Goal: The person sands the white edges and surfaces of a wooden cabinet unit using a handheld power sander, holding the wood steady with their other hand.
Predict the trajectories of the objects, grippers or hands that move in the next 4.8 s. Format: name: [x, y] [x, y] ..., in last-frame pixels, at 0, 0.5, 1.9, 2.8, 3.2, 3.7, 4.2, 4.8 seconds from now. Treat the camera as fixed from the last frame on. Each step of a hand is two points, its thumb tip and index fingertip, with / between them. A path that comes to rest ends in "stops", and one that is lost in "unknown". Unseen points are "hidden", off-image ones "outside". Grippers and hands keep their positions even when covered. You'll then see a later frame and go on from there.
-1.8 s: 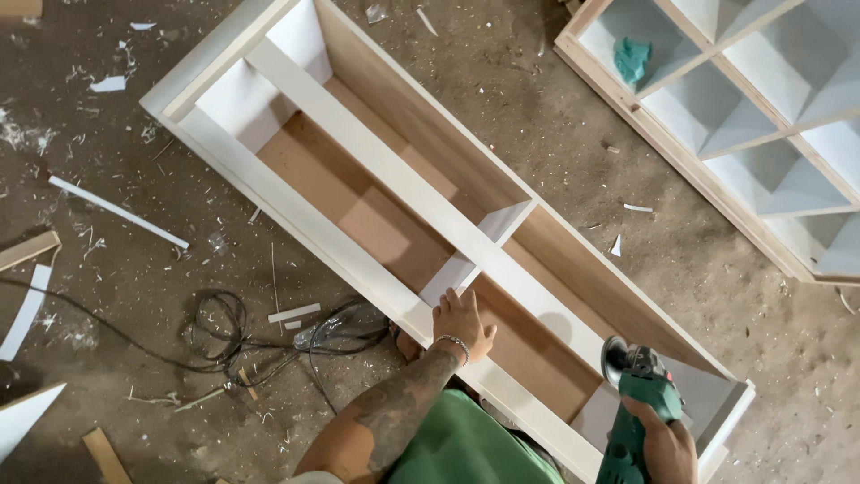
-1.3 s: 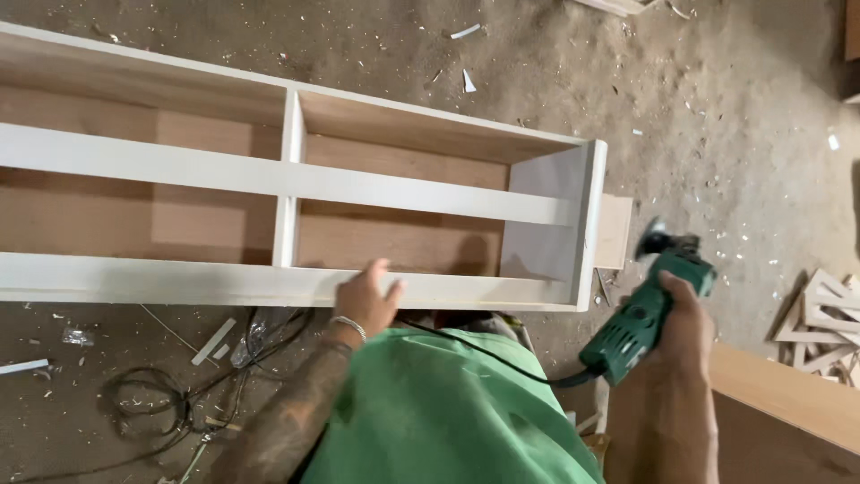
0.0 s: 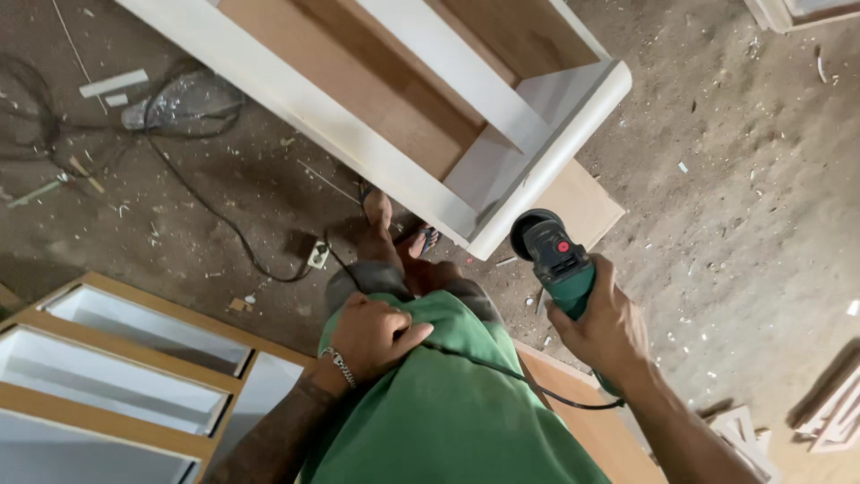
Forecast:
green handheld power sander: [564, 276] [539, 283] [543, 251] [524, 271] [535, 260] [524, 267] [536, 252] [564, 226]
black power cord: [430, 346] [467, 367] [473, 364] [476, 359] [475, 359] [474, 359] [474, 357] [489, 348]
left hand: [427, 328]/[395, 341] [470, 361]/[436, 372] [470, 360]/[444, 375] [475, 353]/[449, 369] [475, 355]/[451, 370] [473, 354]/[451, 368] [473, 352]/[452, 366] [486, 344]/[461, 357]
right hand: [549, 307]/[587, 262] [528, 310]/[555, 262] [535, 275]/[557, 233] [514, 297]/[539, 250] [525, 287]/[551, 241] [518, 297]/[541, 248] [527, 282]/[554, 238] [549, 253]/[576, 211]

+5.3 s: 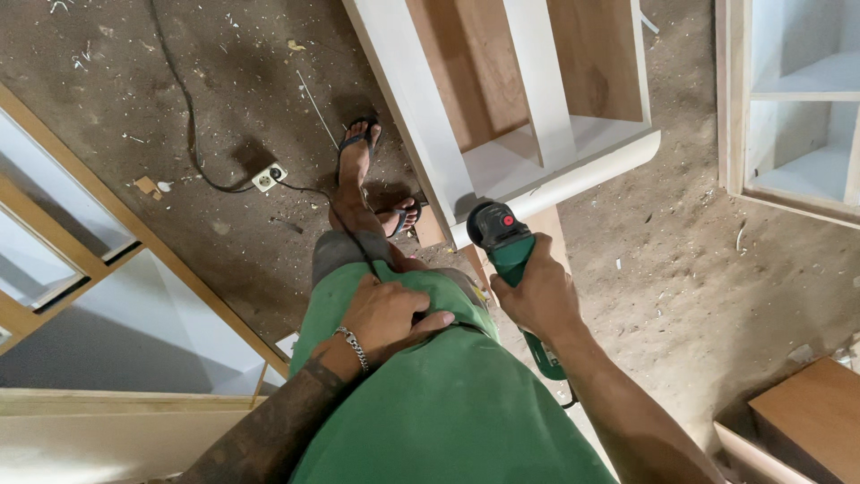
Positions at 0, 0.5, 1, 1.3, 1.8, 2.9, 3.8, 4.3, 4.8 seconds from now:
green handheld power sander: [513, 261] [630, 209] [539, 244] [595, 222] [627, 213] [674, 188] [718, 231] [635, 321] [627, 341]
black power cord: [451, 324] [482, 327] [477, 332] [488, 322] [501, 320] [492, 317] [288, 106] stops
left hand: [450, 319]/[414, 323] [475, 333]/[440, 332] [492, 320]/[444, 324] [502, 299]/[452, 303] [524, 290]/[481, 296] [526, 282]/[489, 291] [521, 212]/[513, 188] [524, 193]/[511, 195] [512, 194]/[499, 193]
right hand: [498, 278]/[534, 245] [605, 225]/[650, 198] [526, 262]/[559, 234] [582, 240]/[613, 213] [610, 226]/[647, 196] [653, 201]/[690, 175] [701, 213]/[744, 218] [618, 306]/[641, 316] [612, 324]/[635, 332]

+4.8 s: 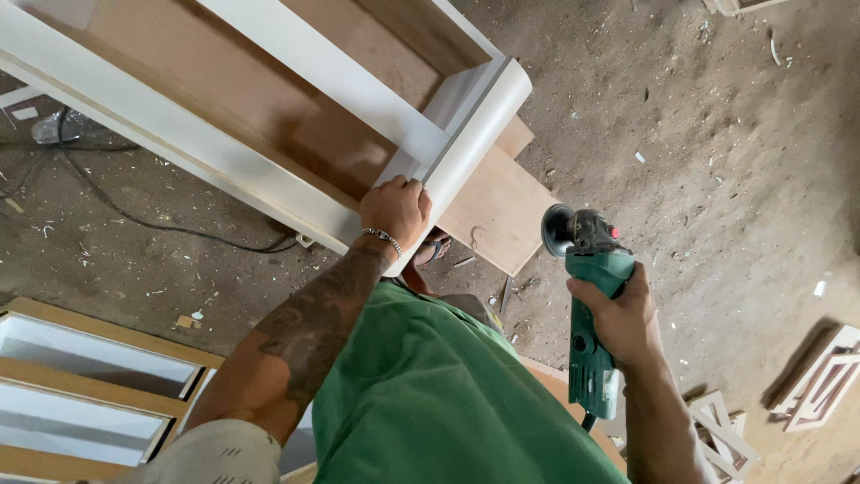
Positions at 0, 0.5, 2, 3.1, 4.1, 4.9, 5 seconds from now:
green handheld power sander: [597, 289] [588, 297] [584, 300] [457, 250] [535, 141] [605, 64] [601, 73]
left hand: [425, 196]/[414, 201] [409, 186]/[402, 192] [405, 214]/[398, 213] [439, 309]/[418, 285] [442, 291]/[427, 266] [460, 295]/[442, 270] [457, 288]/[435, 263]
right hand: [567, 283]/[607, 273] [563, 297]/[604, 284] [557, 305]/[588, 298] [444, 278]/[466, 221] [514, 172]/[544, 116] [571, 78]/[626, 21] [567, 89]/[618, 34]

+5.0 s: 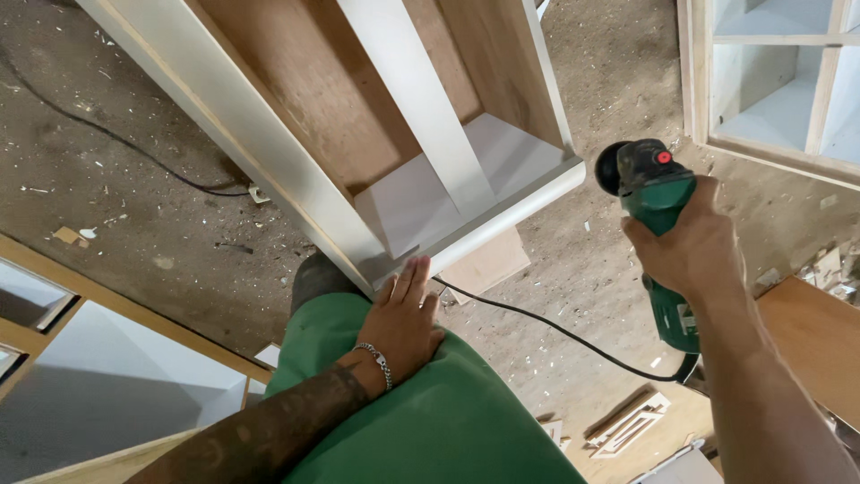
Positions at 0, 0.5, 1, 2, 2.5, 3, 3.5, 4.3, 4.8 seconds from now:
green handheld power sander: [661, 222] [495, 286] [579, 352] [565, 385] [534, 372] [546, 403] [548, 428] [442, 470] [443, 364]
left hand: [444, 337]/[429, 303] [439, 386]/[419, 360] [486, 228]/[482, 214] [450, 299]/[443, 255] [413, 335]/[389, 293] [372, 297]/[367, 272] [342, 289]/[357, 268] [342, 301]/[348, 297] [153, 211]/[144, 198]
right hand: [629, 221]/[686, 196] [482, 306]/[514, 264] [553, 346]/[603, 338] [544, 385]/[583, 374] [509, 381]/[553, 350] [524, 410]/[564, 387] [539, 423]/[561, 411] [443, 444]/[461, 448] [442, 334]/[435, 323]

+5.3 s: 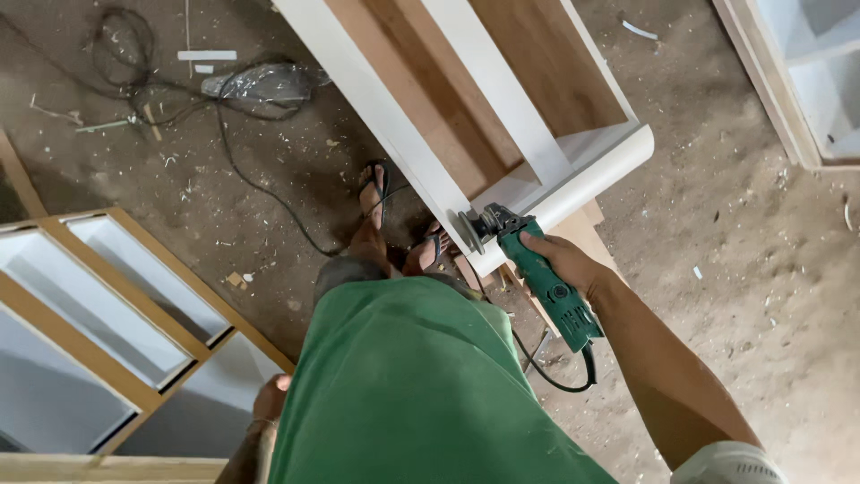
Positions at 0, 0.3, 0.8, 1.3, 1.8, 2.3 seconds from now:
left hand: [302, 371]/[297, 370] [321, 380]/[317, 371] [313, 336]/[306, 339] [313, 341]/[307, 341] [309, 337]/[305, 336] [312, 320]/[308, 320]
right hand: [518, 237]/[516, 253] [521, 239]/[517, 257] [510, 239]/[510, 256] [511, 239]/[513, 259] [512, 232]/[514, 249] [501, 229]/[503, 244]

